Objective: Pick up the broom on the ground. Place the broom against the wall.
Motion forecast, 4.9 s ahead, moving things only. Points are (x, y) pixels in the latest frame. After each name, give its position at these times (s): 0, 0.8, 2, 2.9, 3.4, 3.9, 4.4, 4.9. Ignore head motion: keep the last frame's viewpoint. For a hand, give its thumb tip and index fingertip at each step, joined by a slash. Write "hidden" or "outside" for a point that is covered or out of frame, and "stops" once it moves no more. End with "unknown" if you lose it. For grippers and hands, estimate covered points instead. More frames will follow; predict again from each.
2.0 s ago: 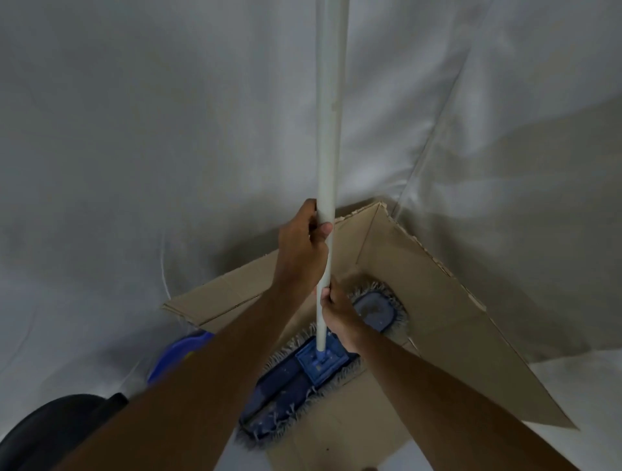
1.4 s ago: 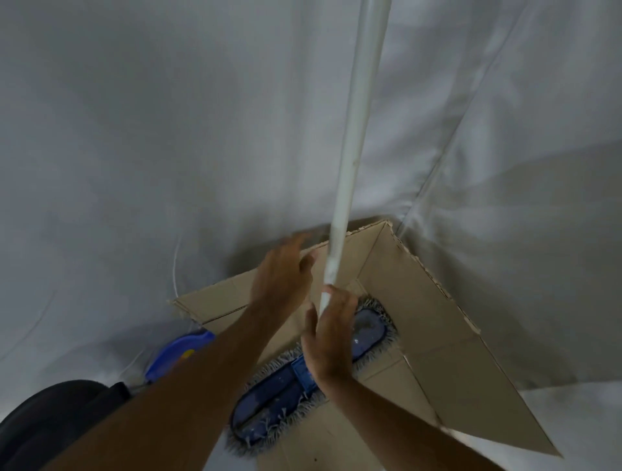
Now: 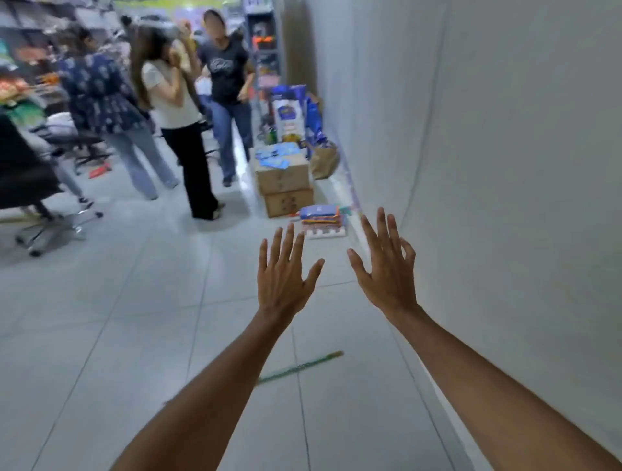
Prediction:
straw broom with green striped handle: (267, 379) (267, 379) (282, 252) (433, 172) outside outside outside outside
left hand: (315, 258)/(295, 233) (260, 318)/(251, 315) (276, 255)/(279, 251) (422, 190)/(436, 183) outside outside outside outside
right hand: (349, 248)/(360, 215) (284, 305)/(287, 295) (310, 252)/(307, 248) (508, 228)/(505, 208) unknown

